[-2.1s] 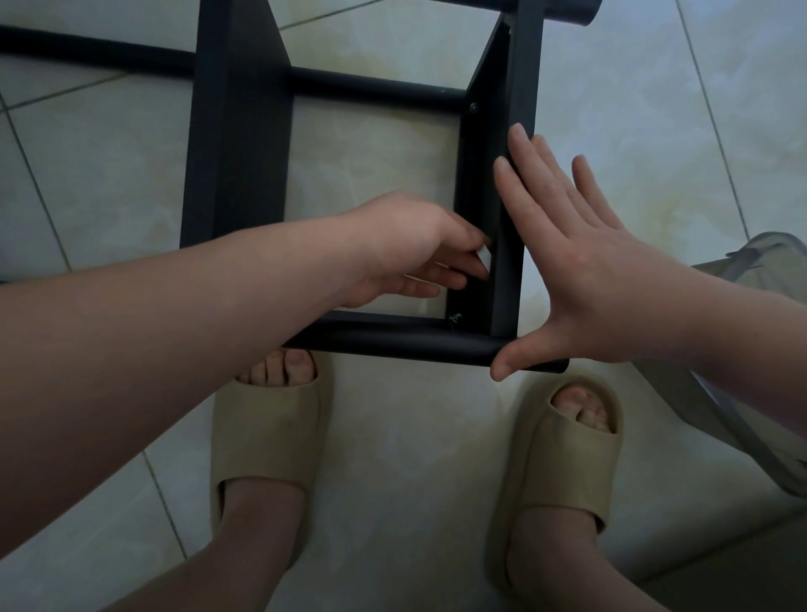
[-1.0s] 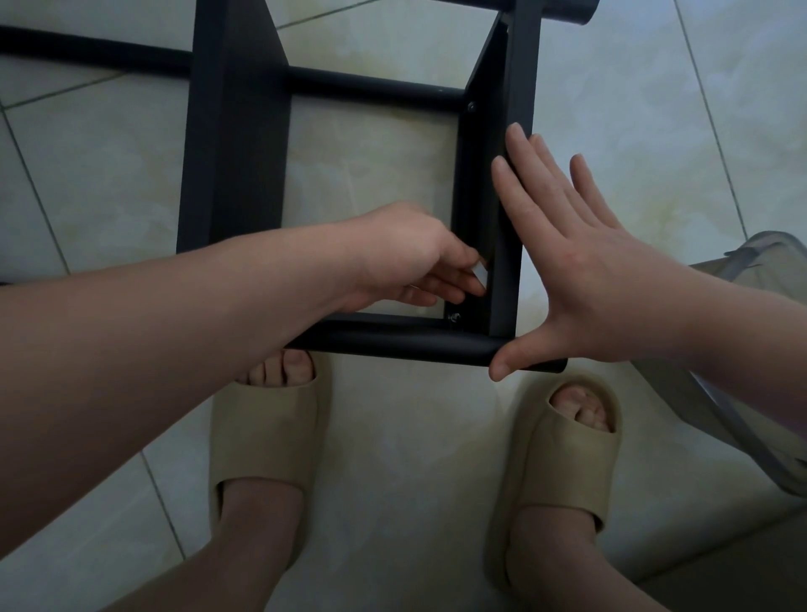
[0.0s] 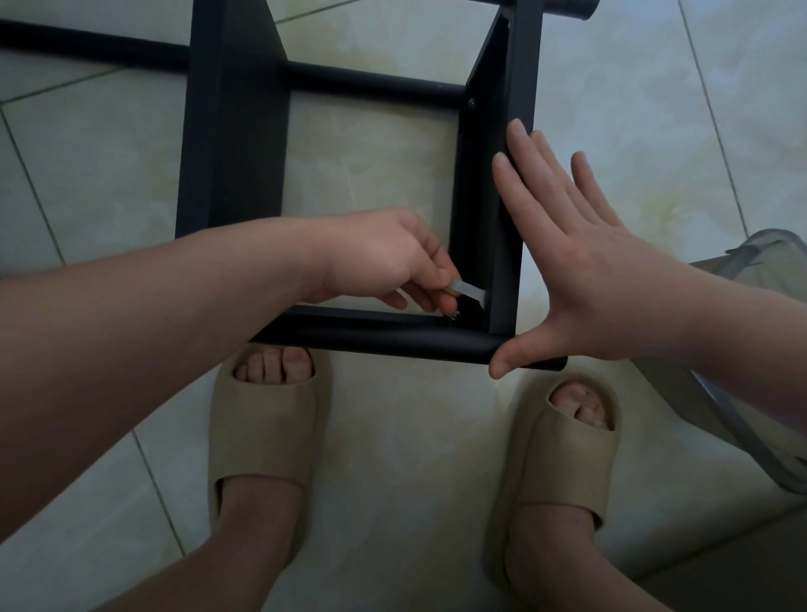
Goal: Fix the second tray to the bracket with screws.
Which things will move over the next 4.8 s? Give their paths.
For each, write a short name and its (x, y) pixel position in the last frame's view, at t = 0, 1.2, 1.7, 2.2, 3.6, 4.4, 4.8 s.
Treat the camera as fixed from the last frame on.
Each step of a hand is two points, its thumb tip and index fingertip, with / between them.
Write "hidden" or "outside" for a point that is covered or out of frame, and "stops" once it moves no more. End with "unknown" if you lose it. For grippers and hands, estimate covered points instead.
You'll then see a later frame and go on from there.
small silver wrench: (467, 290) (478, 262) (480, 248) (484, 251) (481, 267) (467, 286) (465, 295)
left hand: (444, 279)/(456, 295) (466, 251)/(477, 258) (473, 228)/(478, 235) (480, 231)/(483, 237) (479, 249)/(478, 262) (448, 276)/(453, 288) (439, 289)/(447, 303)

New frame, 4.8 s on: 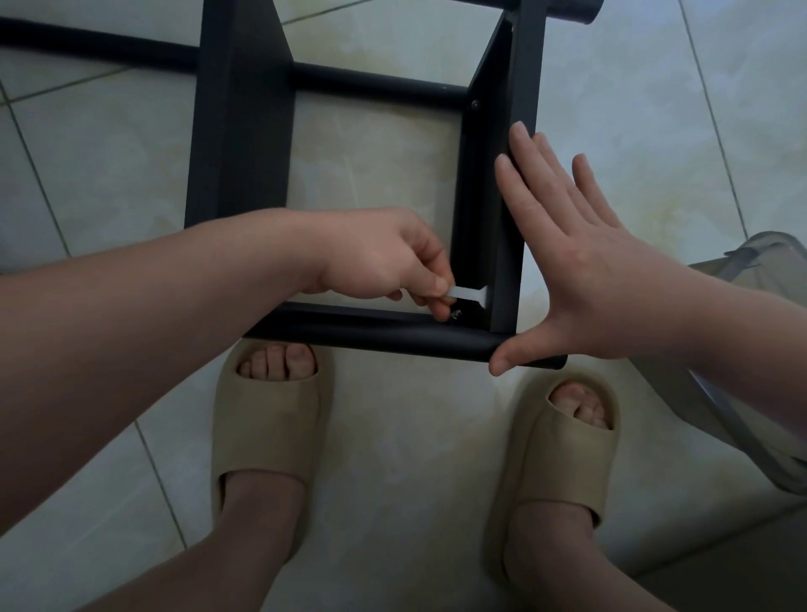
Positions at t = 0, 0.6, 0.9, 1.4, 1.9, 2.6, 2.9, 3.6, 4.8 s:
black metal three-tier rack: (243, 145) (242, 147) (229, 124) (240, 191) (148, 272) outside outside outside outside
small silver wrench: (467, 294) (460, 297) (420, 231) outside outside outside outside outside outside
left hand: (441, 288)/(449, 302) (434, 297)/(433, 312) (382, 222)/(384, 246) outside outside outside outside outside outside
right hand: (477, 364)/(497, 161) (484, 372)/(497, 162) (500, 262)/(521, 108) (518, 56)/outside (572, 156)/outside outside outside outside outside

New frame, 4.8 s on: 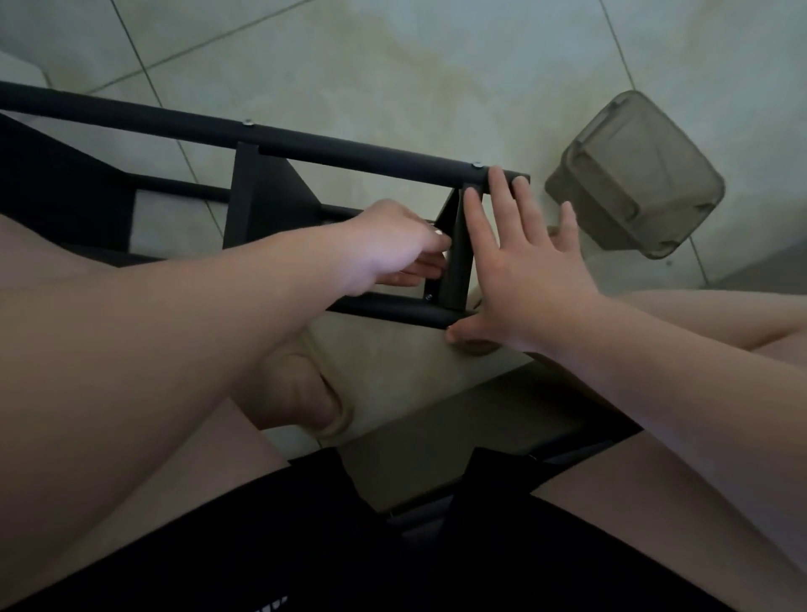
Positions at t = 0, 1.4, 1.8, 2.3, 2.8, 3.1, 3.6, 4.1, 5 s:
small silver wrench: (443, 247) (443, 251) (443, 257) (443, 257) (441, 264) (437, 267) (432, 278) (433, 285) (442, 250)
left hand: (448, 238)/(444, 242) (442, 230)/(447, 236) (438, 233)/(445, 240) (436, 234)/(444, 242) (429, 247)/(436, 255) (424, 251)/(432, 259) (414, 270)/(423, 279) (414, 281)/(419, 286) (446, 221)/(443, 235)

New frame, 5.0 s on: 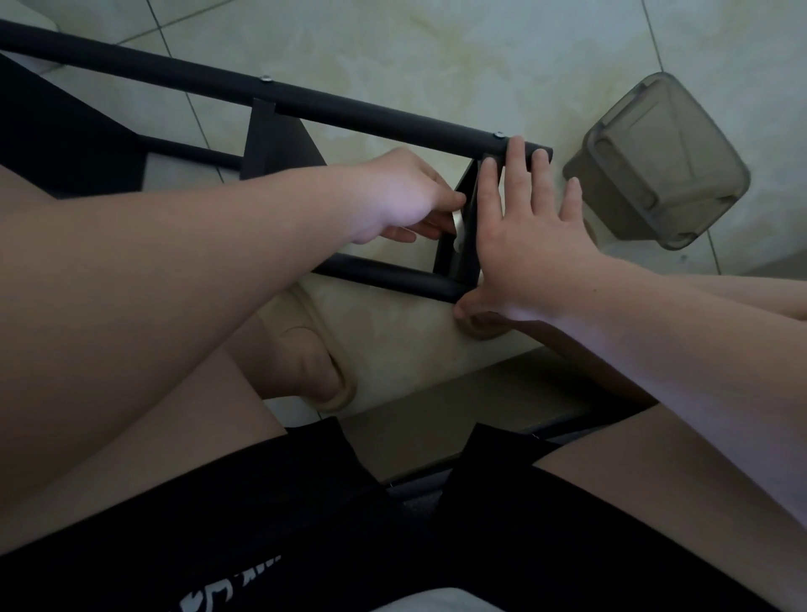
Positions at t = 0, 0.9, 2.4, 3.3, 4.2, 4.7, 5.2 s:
small silver wrench: (458, 225) (460, 227) (454, 237) (444, 255) (456, 233) (458, 230) (461, 225)
left hand: (464, 194)/(459, 209) (453, 208)/(461, 216) (442, 219)/(451, 231) (422, 249)/(428, 259) (449, 219)/(455, 225) (455, 200)/(462, 206) (455, 205)/(463, 209)

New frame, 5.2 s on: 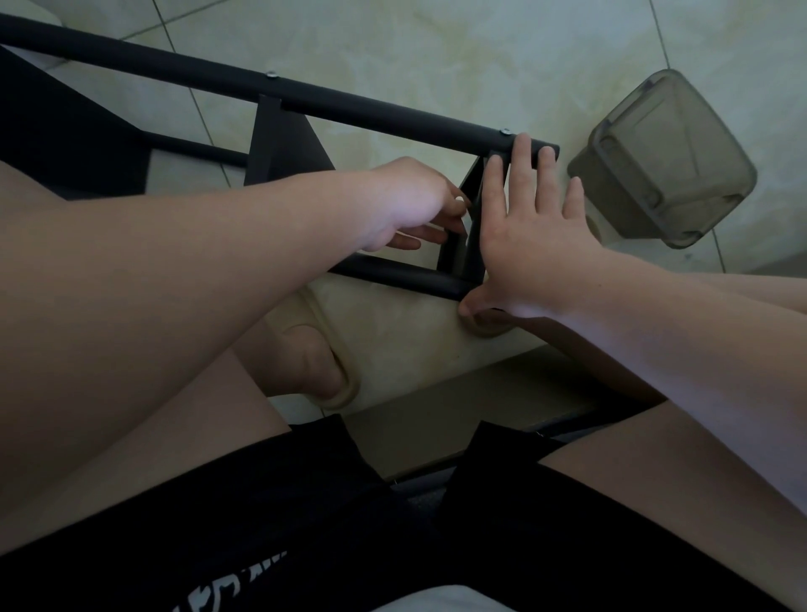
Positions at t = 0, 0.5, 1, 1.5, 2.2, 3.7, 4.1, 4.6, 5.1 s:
black metal three-tier rack: (284, 155) (284, 156) (283, 155) (283, 151) (283, 153) (306, 179) (275, 44) (314, 86) (319, 79)
small silver wrench: (467, 222) (467, 225) (463, 232) (458, 237) (448, 251) (416, 62) (402, 44) (418, 151) (431, 113)
left hand: (460, 203)/(469, 206) (459, 208)/(468, 214) (455, 213)/(462, 228) (447, 217)/(453, 228) (423, 248)/(431, 258) (383, 53)/(388, 58) (369, 21)/(372, 35) (398, 141)/(399, 145) (409, 102)/(411, 107)
right hand: (450, 304)/(498, 149) (450, 304)/(499, 148) (451, 303)/(499, 147) (451, 303)/(499, 149) (450, 305)/(499, 148) (491, 153)/(515, 119) (482, 101)/(499, 79) (484, 176)/(486, 167) (496, 140)/(507, 96)

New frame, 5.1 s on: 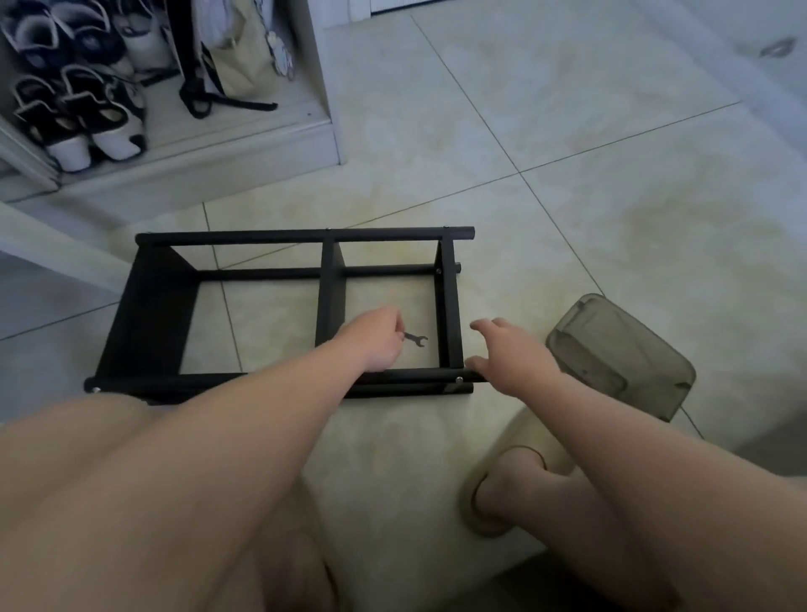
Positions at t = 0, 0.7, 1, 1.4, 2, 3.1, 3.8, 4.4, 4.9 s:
black metal three-tier rack: (330, 315) (347, 282) (347, 282) (359, 288) stops
small silver wrench: (415, 338) (413, 339) (429, 351) (444, 345) (446, 342) (445, 343) (442, 349) (439, 357) (439, 361)
left hand: (398, 331)/(400, 335) (402, 336)/(401, 337) (424, 351)/(416, 347) (441, 347)/(439, 340) (445, 336)/(447, 338) (444, 335)/(445, 341) (438, 342)/(440, 346) (428, 355)/(431, 359) (426, 366)/(428, 372)
right hand: (468, 355)/(472, 323) (458, 376)/(444, 308) (461, 382)/(445, 308) (453, 372)/(448, 308) stops

